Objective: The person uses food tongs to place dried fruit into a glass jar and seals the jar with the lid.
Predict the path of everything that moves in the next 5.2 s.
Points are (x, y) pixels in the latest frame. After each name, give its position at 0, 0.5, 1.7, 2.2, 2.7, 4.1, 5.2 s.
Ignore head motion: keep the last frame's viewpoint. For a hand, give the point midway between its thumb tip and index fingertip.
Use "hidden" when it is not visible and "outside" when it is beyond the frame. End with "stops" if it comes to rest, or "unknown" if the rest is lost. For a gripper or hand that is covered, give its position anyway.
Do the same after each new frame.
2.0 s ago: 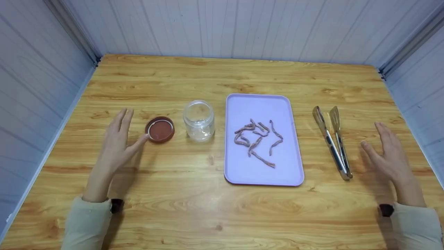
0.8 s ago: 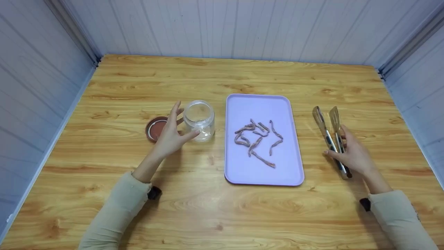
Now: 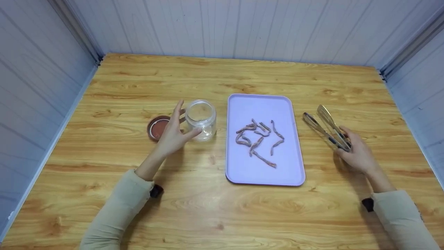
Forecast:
metal food tongs: (331, 133) (331, 131) (329, 134) (311, 139) (304, 138) (305, 138) (309, 116)
thin dried fruit strip: (276, 131) (276, 131) (276, 131) (276, 131) (276, 131) (274, 130) (272, 107)
right hand: (336, 137) (336, 137) (337, 140) (319, 144) (312, 143) (314, 143) (319, 121)

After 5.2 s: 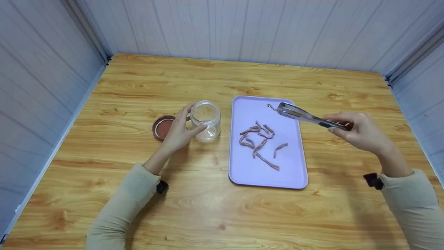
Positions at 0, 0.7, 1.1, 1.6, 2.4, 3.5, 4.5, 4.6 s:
metal food tongs: (313, 119) (291, 107) (267, 108) (246, 108) (279, 109) (297, 130) (297, 135) (297, 136)
thin dried fruit strip: (276, 110) (252, 102) (229, 107) (209, 109) hidden hidden hidden hidden
right hand: (323, 124) (302, 112) (278, 111) (258, 112) (289, 114) (307, 136) (305, 141) (305, 141)

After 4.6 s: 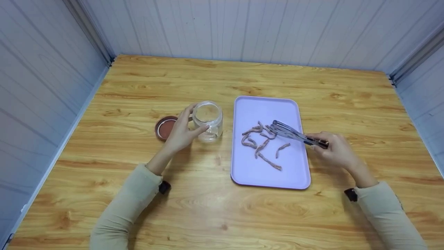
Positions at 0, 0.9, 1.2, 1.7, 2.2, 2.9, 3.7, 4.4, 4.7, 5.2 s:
metal food tongs: (299, 136) (301, 136) (304, 135) (309, 129) (309, 117) (297, 103) (259, 102) (241, 110) (252, 106) (282, 107)
curved dried fruit strip: (275, 134) (277, 133) (278, 131) (281, 124) (280, 114) (266, 102) (230, 103) (211, 113) hidden hidden
right hand: (307, 141) (310, 142) (311, 140) (317, 134) (318, 123) (307, 109) (269, 106) (251, 113) (262, 110) (292, 112)

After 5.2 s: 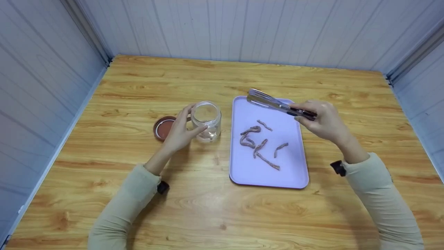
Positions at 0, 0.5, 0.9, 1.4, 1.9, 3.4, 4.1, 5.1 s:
metal food tongs: (280, 106) (293, 117) (293, 127) (292, 133) (291, 133) (300, 115) (279, 104) (242, 113)
short dried fruit strip: (264, 125) (264, 125) (264, 125) (264, 125) (264, 124) (267, 106) (244, 98) (209, 113)
right hand: (290, 111) (302, 122) (302, 132) (300, 137) (300, 138) (309, 120) (289, 109) (252, 116)

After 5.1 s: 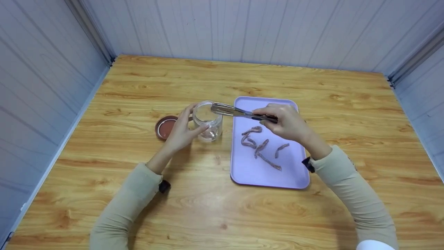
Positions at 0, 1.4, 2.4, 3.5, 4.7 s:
metal food tongs: (243, 113) (286, 131) (285, 135) (302, 121) (275, 110)
thick folded dried fruit strip: (253, 130) (253, 130) (254, 126) (265, 111) (236, 106)
right hand: (254, 116) (294, 135) (292, 139) (310, 126) (286, 113)

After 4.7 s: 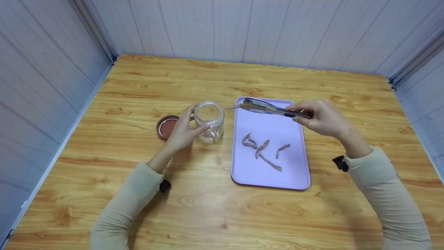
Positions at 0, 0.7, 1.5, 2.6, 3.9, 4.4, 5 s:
metal food tongs: (276, 110) (253, 112) (276, 114) (276, 137) (276, 138) (281, 130) (285, 116)
thick folded dried fruit strip: (238, 106) (218, 113) hidden hidden hidden hidden hidden
looped dried fruit strip: (248, 142) (248, 142) (248, 142) (248, 142) (250, 141) (253, 132) (254, 117)
right hand: (288, 113) (264, 114) (285, 118) (283, 141) (284, 142) (290, 134) (294, 121)

